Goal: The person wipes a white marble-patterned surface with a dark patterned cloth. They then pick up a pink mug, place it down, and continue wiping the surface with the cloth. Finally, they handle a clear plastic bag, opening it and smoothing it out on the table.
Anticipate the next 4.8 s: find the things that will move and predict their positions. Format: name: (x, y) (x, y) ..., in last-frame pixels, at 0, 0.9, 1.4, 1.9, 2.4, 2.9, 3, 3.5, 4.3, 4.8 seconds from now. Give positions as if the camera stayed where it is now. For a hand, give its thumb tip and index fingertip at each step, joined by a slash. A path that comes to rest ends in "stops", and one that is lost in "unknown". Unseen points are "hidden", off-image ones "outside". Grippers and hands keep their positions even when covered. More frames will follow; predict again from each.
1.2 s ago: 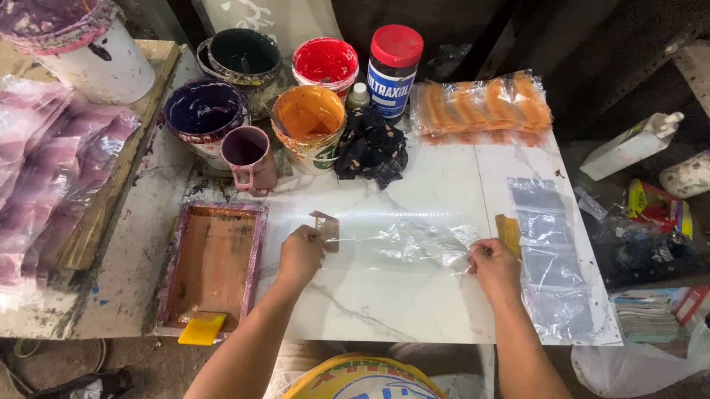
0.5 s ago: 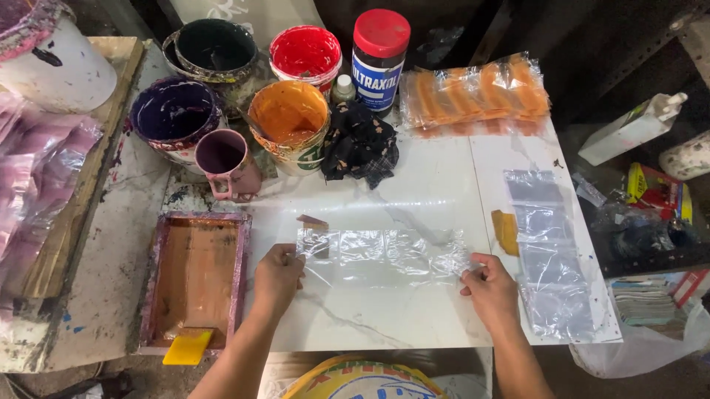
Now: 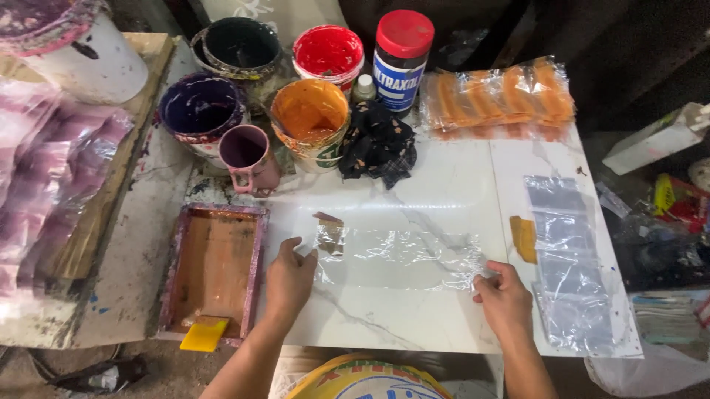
left hand: (311, 253)/(300, 242) (352, 278)/(335, 245) (381, 284)/(365, 246) (329, 265)/(310, 237) (329, 264)/(313, 238) (380, 315)/(373, 277) (382, 321)/(371, 279) (398, 303)/(393, 269) (404, 275)/(395, 240) (380, 262)/(357, 225)
right hand: (480, 278)/(484, 268) (469, 282)/(481, 264) (436, 274)/(456, 245) (447, 275)/(467, 249) (445, 275)/(467, 249) (440, 301)/(452, 274) (442, 306)/(454, 279) (422, 291)/(425, 259) (443, 248)/(458, 226) (448, 252)/(462, 231)

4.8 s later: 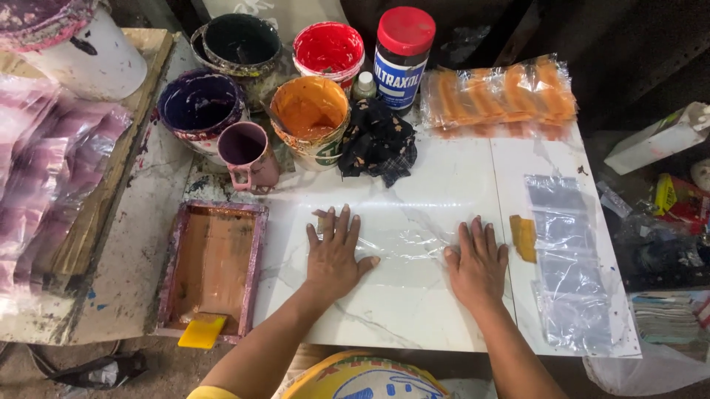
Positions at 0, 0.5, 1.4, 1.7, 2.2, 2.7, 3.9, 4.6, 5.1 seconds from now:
left hand: (378, 257)/(356, 220) (370, 299)/(345, 255) (404, 299)/(391, 254) (398, 284)/(371, 244) (411, 288)/(397, 247) (402, 273)/(383, 235) (386, 267)/(355, 229) (375, 270)/(349, 236) (369, 266)/(342, 234)
right hand: (447, 248)/(461, 227) (444, 286)/(461, 256) (425, 302)/(432, 264) (442, 290)/(463, 263) (431, 278)/(453, 248) (431, 265)/(454, 233) (434, 267)/(460, 236) (452, 270)/(474, 240) (451, 269)/(472, 242)

